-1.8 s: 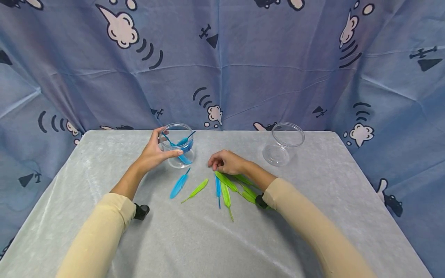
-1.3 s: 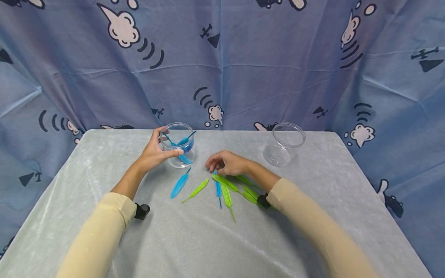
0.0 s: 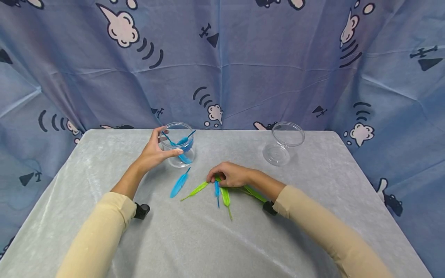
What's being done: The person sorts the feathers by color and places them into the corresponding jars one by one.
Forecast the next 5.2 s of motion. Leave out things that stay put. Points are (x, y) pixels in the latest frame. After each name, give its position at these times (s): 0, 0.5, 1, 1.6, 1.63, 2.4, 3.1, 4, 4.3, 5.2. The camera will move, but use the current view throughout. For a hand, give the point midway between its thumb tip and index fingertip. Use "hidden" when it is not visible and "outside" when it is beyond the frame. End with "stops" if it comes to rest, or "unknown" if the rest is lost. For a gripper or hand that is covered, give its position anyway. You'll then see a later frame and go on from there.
blue feather: (217, 190) (216, 191) (213, 186) (218, 172) (218, 172) (212, 141) (203, 120) (184, 138) (182, 145) hidden
right hand: (221, 184) (220, 183) (219, 179) (222, 170) (222, 169) (221, 141) (210, 122) (192, 137) (192, 136) (218, 143)

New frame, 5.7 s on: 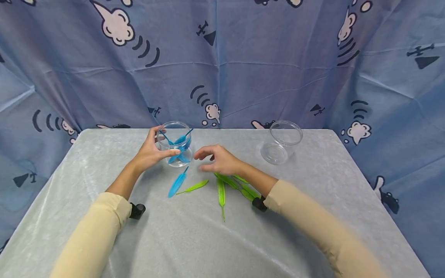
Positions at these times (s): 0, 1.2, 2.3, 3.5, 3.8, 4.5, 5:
broad blue feather: (178, 183) (178, 183) (180, 176) (187, 117) (185, 117) (181, 145) hidden
right hand: (205, 163) (190, 175) (195, 171) (195, 128) (191, 128) (184, 134) (208, 124)

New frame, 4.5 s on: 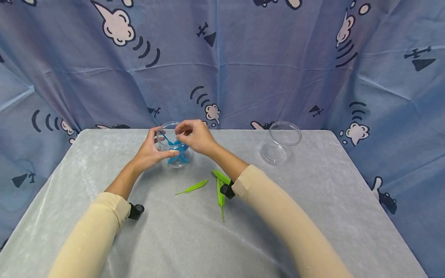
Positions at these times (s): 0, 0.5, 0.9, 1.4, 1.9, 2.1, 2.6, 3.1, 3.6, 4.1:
left hand: (177, 138) (178, 138) (178, 137) (178, 136) (177, 125) (184, 124) (213, 150) (214, 173) (214, 181) (215, 180)
right hand: (184, 135) (208, 125) (250, 117) (292, 122) (297, 132) (297, 131) (292, 133) (289, 134) stops

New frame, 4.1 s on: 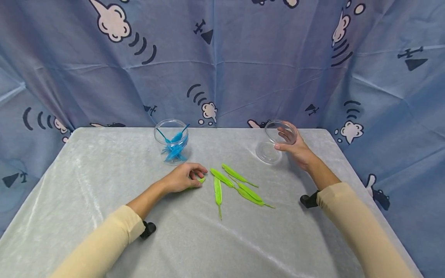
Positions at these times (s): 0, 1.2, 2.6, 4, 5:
small green feather: (197, 183) (198, 179) (247, 134) (274, 138) (268, 145)
left hand: (212, 179) (219, 171) (248, 127) (278, 131) (242, 151)

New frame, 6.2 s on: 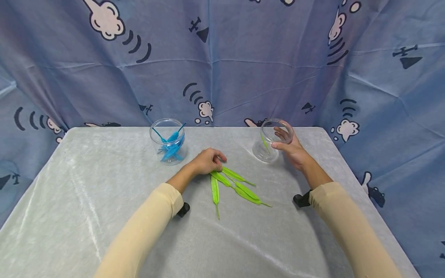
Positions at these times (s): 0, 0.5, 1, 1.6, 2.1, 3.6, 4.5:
green feather: (234, 175) (237, 169) (245, 150) (254, 124) (265, 122) (270, 143) (267, 144)
left hand: (231, 165) (235, 156) (245, 139) (250, 113) (261, 109) (281, 131) (239, 153)

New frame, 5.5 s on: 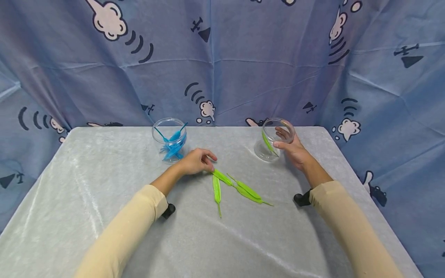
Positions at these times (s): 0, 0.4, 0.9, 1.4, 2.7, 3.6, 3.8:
green feather: (222, 177) (223, 176) (226, 165) (234, 145) (264, 118) (273, 129) (273, 131)
left hand: (223, 165) (222, 164) (226, 150) (230, 130) (257, 108) (271, 120) (273, 122)

